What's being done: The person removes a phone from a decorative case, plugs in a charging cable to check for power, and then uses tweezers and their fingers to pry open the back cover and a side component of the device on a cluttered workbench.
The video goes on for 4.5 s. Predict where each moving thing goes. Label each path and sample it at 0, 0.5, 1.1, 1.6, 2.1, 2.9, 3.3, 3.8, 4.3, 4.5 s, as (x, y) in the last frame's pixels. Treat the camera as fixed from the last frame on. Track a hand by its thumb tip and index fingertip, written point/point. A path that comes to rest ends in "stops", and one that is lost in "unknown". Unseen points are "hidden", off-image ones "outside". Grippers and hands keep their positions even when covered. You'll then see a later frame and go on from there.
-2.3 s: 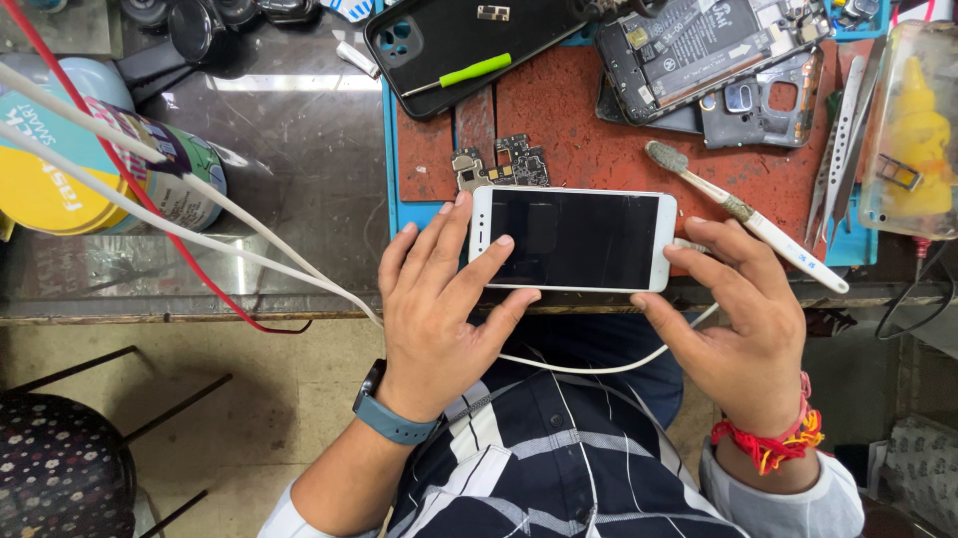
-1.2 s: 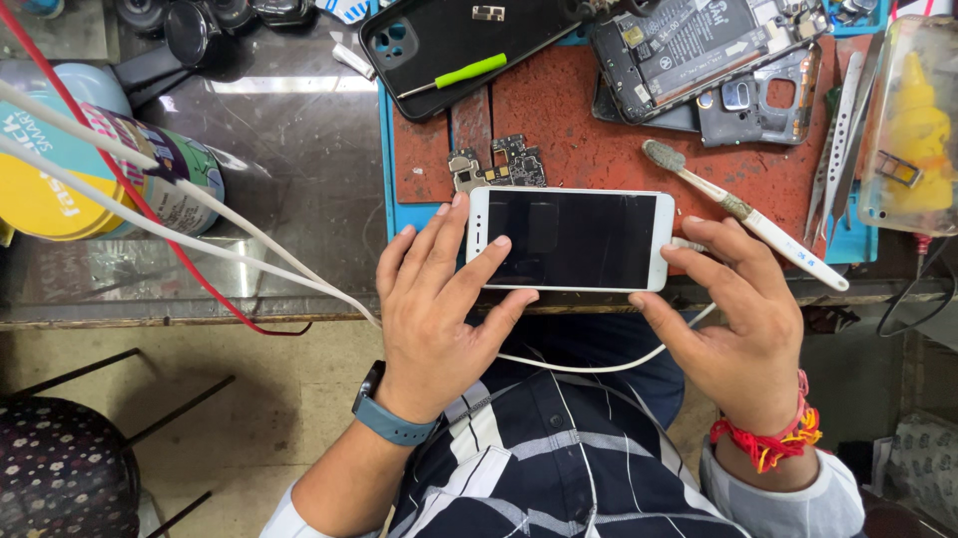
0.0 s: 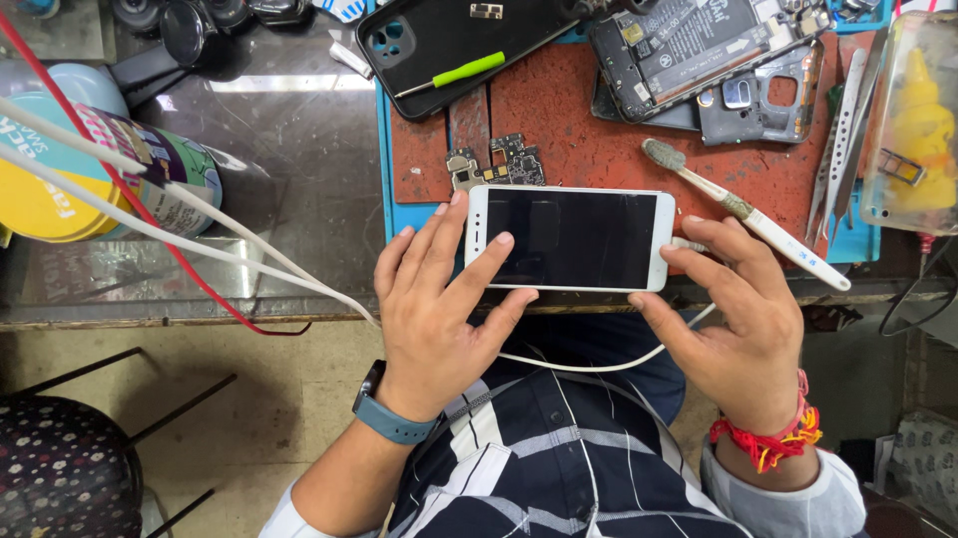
white smartphone: (569, 238) (569, 238) (572, 238) (572, 240) (581, 269) (573, 221) (576, 203) stops
left hand: (530, 293)/(502, 236) (529, 293)/(504, 237) (533, 291)/(452, 207) (532, 290)/(459, 207) (539, 311)/(468, 215) (530, 273)/(444, 171) (528, 257)/(443, 154) (526, 257)/(445, 154) (518, 257)/(458, 167) (517, 258)/(470, 182)
right hand: (640, 297)/(671, 250) (640, 297)/(671, 250) (642, 298)/(674, 251) (642, 298)/(675, 250) (682, 327)/(698, 280) (720, 239)/(731, 206) (720, 222)/(718, 186) (705, 217)/(703, 177) (701, 219)/(706, 180) (700, 217)/(709, 184)

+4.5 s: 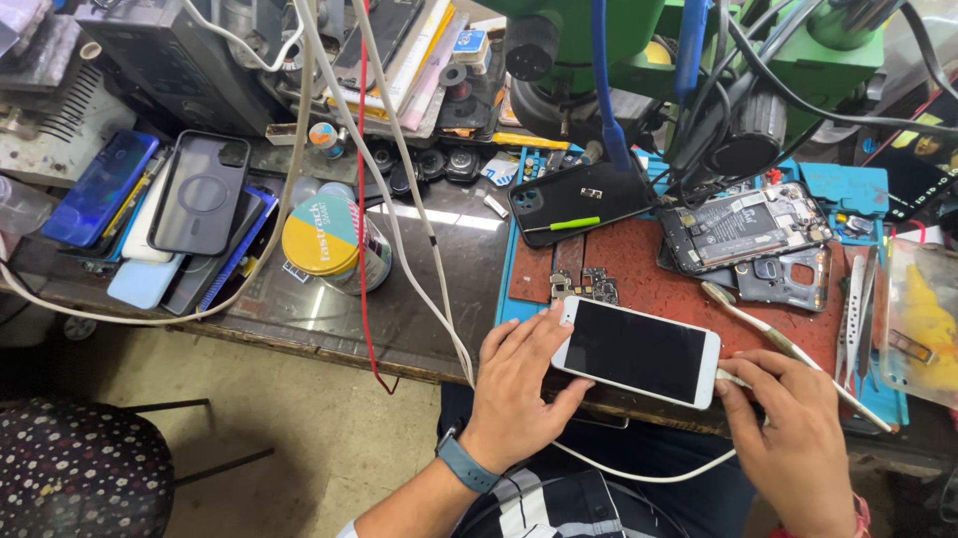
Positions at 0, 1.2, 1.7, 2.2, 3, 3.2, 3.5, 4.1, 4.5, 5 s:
white smartphone: (635, 353) (634, 352) (626, 351) (625, 353) (628, 360) (628, 358) (629, 359) (657, 429) (643, 468) (656, 455)
white charging cable: (617, 474) (615, 467) (618, 459) (619, 456) (629, 409) (615, 423) (459, 310) stops
left hand: (585, 383)/(566, 323) (585, 383)/(569, 336) (580, 380)/(562, 339) (579, 379)/(563, 340) (581, 384)/(568, 344) (581, 384)/(567, 344) (585, 386)/(569, 345) (564, 377)/(569, 342) (648, 459)/(669, 419) (661, 441)/(680, 415)
right hand: (722, 385)/(728, 362) (719, 386)/(723, 364) (711, 383)/(710, 368) (706, 389)/(708, 373) (716, 410)/(729, 400) (702, 428)/(722, 401) (691, 411)/(690, 376) (738, 432)/(736, 422) (691, 447)/(719, 423) (703, 451)/(800, 473)

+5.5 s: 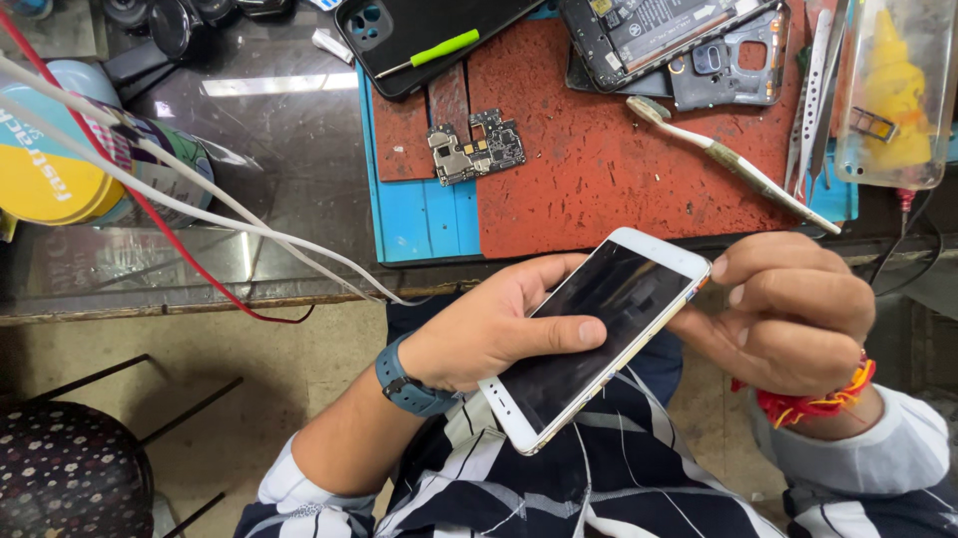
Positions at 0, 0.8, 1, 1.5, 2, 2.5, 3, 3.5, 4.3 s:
white smartphone: (594, 339) (607, 267) (611, 257) (604, 251) (604, 251) (607, 236) stops
left hand: (597, 328)/(623, 279) (622, 241)/(640, 238) (622, 230)/(641, 229) (620, 221)/(638, 228) (618, 217)/(639, 222) (619, 202)/(640, 213) (612, 206)/(640, 221) (619, 209)/(648, 231) (623, 214)/(645, 226)
right hand: (650, 317)/(758, 323) (674, 233)/(758, 232) (676, 222)/(765, 224) (676, 218)/(759, 221) (669, 221)/(759, 242) (589, 309)/(653, 344) (659, 229)/(739, 216) (660, 216)/(742, 213) (652, 220)/(742, 197)

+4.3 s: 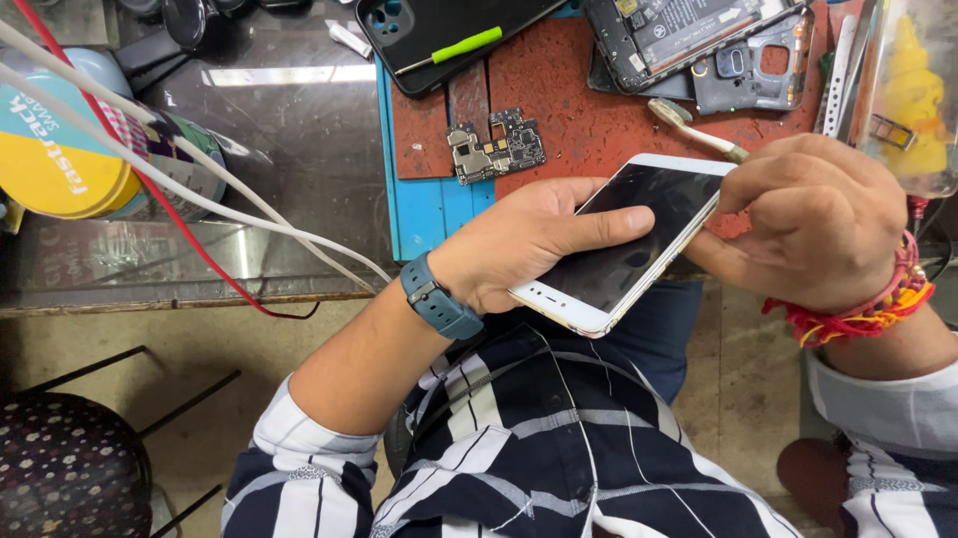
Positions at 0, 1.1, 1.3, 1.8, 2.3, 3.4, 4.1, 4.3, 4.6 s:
white smartphone: (623, 244) (648, 251) (641, 262) (632, 285) (622, 294) (645, 279) (680, 248) (676, 261) (669, 276)
left hand: (643, 215)/(662, 228) (665, 311)/(668, 219) (649, 334)/(681, 224) (619, 361)/(688, 236) (606, 363)/(673, 243) (606, 345)/(695, 220) (655, 256)/(714, 214) (646, 263)/(707, 225) (645, 282)/(696, 238)
right hand: (669, 222)/(766, 201) (715, 256)/(845, 240) (724, 289)/(846, 284) (698, 319)/(837, 343) (704, 339)/(826, 335) (714, 293)/(858, 226) (727, 244)/(873, 219) (720, 251)/(874, 225) (709, 261)/(864, 245)

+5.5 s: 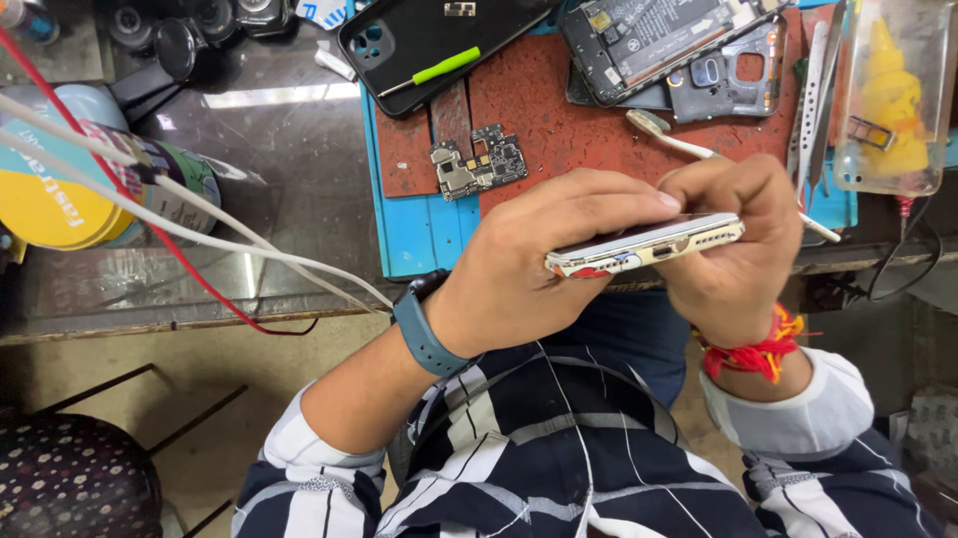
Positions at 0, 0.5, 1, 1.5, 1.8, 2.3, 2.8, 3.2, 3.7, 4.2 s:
white smartphone: (644, 245) (635, 234) (644, 185) (646, 130) (609, 131) (577, 132) (568, 164) (583, 159) (624, 143) (644, 134)
left hand: (631, 260)/(662, 217) (619, 244)/(649, 201) (649, 238)/(646, 138) (594, 171)/(612, 65) (595, 160)/(550, 52) (569, 153)/(519, 60) (515, 126)/(497, 61) (511, 110)/(497, 64) (557, 156)/(513, 81) (552, 162)/(615, 59)
right hand: (655, 226)/(719, 218) (650, 227)/(671, 216) (658, 207)/(688, 195) (632, 263)/(721, 142) (591, 274)/(631, 135) (603, 228)/(603, 135) (574, 267)/(606, 149) (623, 245)/(639, 172) (683, 178)/(697, 141) (729, 108)/(713, 79)

